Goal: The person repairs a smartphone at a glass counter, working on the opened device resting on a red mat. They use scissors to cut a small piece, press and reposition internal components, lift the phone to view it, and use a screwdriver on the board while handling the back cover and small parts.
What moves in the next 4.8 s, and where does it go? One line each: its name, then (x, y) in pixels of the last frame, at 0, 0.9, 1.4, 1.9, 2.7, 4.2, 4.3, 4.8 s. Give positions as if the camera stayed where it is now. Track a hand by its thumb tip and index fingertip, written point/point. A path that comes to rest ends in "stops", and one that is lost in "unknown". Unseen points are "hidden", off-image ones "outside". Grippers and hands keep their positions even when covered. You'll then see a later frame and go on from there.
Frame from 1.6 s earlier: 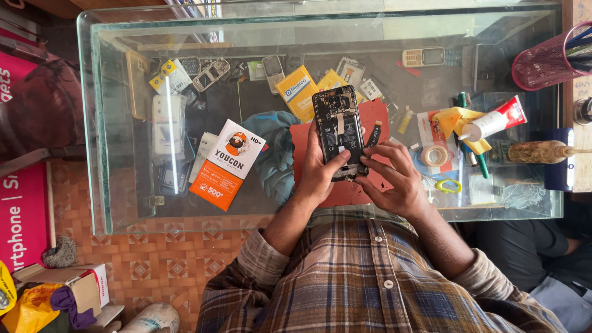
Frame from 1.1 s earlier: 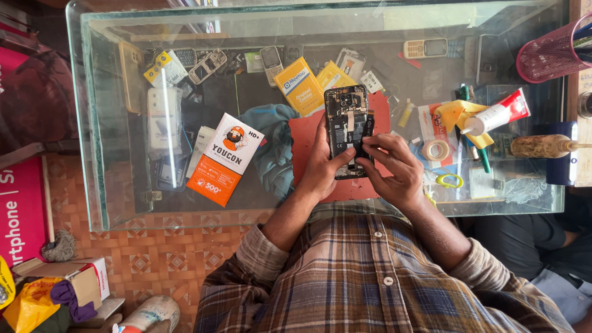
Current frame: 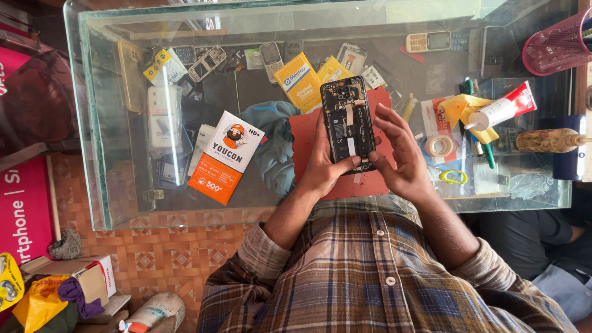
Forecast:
opened black smartphone: (349, 125) (350, 127) (354, 128) (364, 141) (370, 146) (340, 131) (338, 132) (333, 155)
left hand: (359, 160)/(331, 101) (363, 163)/(334, 102) (363, 162)/(340, 110) (367, 168)/(345, 117) (368, 173)/(356, 130) (337, 153)/(325, 115) (322, 155)/(324, 121) (321, 189)/(331, 171)
right hand: (369, 156)/(375, 121) (374, 164)/(377, 157) (372, 170)/(387, 132) (385, 135)/(385, 116) (386, 140)/(387, 128) (368, 156)/(387, 104) (350, 183)/(378, 118) (361, 178)/(355, 126)

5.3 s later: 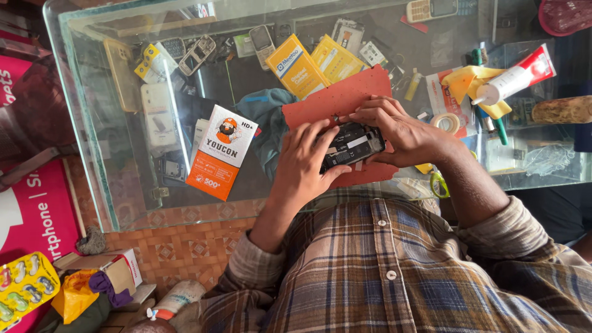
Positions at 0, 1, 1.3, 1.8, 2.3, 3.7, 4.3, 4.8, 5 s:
left hand: (349, 170)/(335, 129) (344, 129)/(346, 121) (344, 132)/(338, 135) (349, 119)/(342, 117) (353, 126)/(344, 128) (356, 124)/(352, 120) (359, 134)/(352, 131) (359, 124)/(357, 123) (358, 122)/(357, 119)
right hand: (370, 167)/(351, 117) (383, 136)/(379, 123) (374, 147)/(367, 134) (374, 145)/(367, 133) (374, 147)/(367, 134) (376, 147)/(365, 133) (378, 147)/(369, 133) stops

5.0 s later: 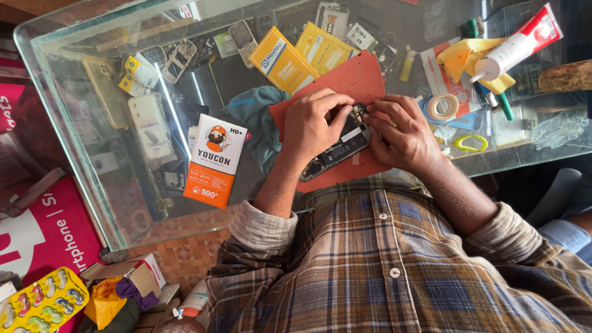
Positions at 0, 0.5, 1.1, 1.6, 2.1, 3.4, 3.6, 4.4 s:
left hand: (351, 106)/(349, 103) (354, 107)/(352, 106) (356, 95)/(350, 97) (347, 130)/(345, 122) (349, 124)/(349, 117) (354, 114)/(345, 107) (355, 114)/(345, 107) (356, 112)/(349, 110)
right hand: (378, 129)/(367, 118) (376, 128)/(366, 118) (378, 128)/(366, 118) (378, 128)/(368, 119) (370, 116)/(372, 108) (377, 128)/(361, 109) (379, 125)/(364, 110) (381, 114)/(373, 107)

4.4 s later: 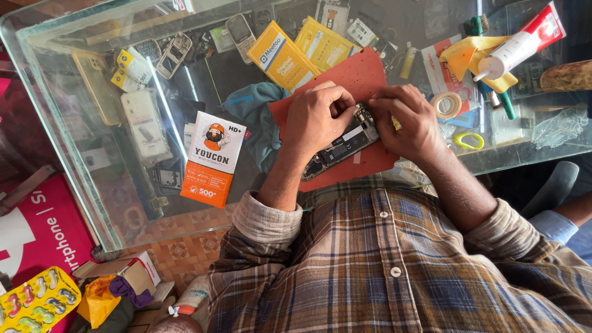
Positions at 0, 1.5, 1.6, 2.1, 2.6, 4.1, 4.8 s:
opened black smartphone: (337, 142) (332, 142) (333, 141) (334, 141) (335, 142) (339, 129) (338, 128)
left hand: (356, 109)/(349, 107) (340, 107)/(333, 105) (344, 104)/(336, 104) (351, 101)/(342, 101) (351, 102)/(344, 102) (350, 88)/(349, 86) (366, 154)/(335, 97)
right hand: (380, 111)/(373, 103) (379, 120)/(362, 107) (378, 119)/(363, 107) (376, 121)/(361, 107) (369, 120)/(357, 109) (365, 94)/(376, 86) (393, 75)/(396, 70)

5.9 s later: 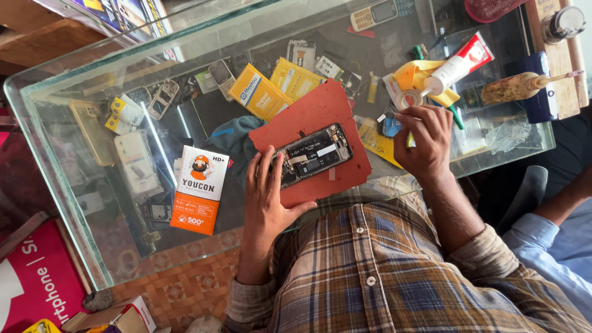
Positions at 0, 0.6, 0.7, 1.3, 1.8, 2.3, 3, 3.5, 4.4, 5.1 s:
left hand: (316, 204)/(279, 152) (307, 186)/(270, 141) (302, 178)/(269, 141) (304, 171)/(262, 131) (291, 182)/(264, 133) (297, 182)/(271, 137) (305, 182)/(294, 155) (307, 180)/(300, 154) (305, 175)/(286, 145) (301, 167)/(282, 140)
right hand: (408, 125)/(401, 118) (408, 159)/(406, 159) (390, 168)/(389, 167) (379, 170)/(375, 168) (367, 156)/(359, 145) (328, 170)/(315, 142) (329, 159)/(314, 152) (323, 156)/(310, 151) (333, 171)/(313, 136) (327, 163)/(299, 145)

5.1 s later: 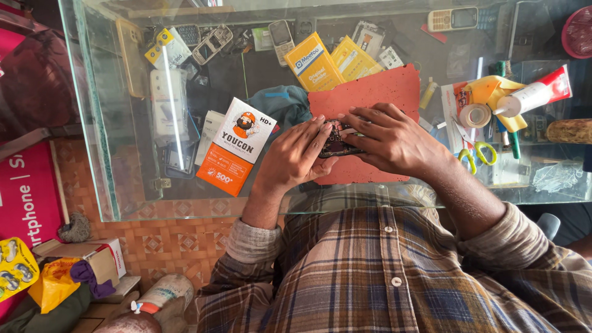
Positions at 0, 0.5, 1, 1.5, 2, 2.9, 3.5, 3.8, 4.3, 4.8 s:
opened black smartphone: (353, 137) (354, 137) (356, 131) (353, 114) (368, 134) (370, 132) (364, 135) (362, 137) (359, 140) (357, 139)
left hand: (334, 155)/(327, 123) (338, 156)/(331, 124) (331, 149)/(320, 111) (355, 135)/(359, 126) (356, 145)/(356, 126) (364, 145)/(361, 129) (364, 145)/(358, 129) (361, 143)/(355, 131) stops
right hand: (362, 159)/(342, 134) (361, 156)/(342, 135) (362, 154)/(347, 123) (357, 140)/(359, 112) (368, 134)/(370, 115) (371, 136)/(372, 120) (371, 136)/(368, 119) (368, 137)/(367, 122) (367, 137)/(368, 130) (369, 136)/(366, 128)

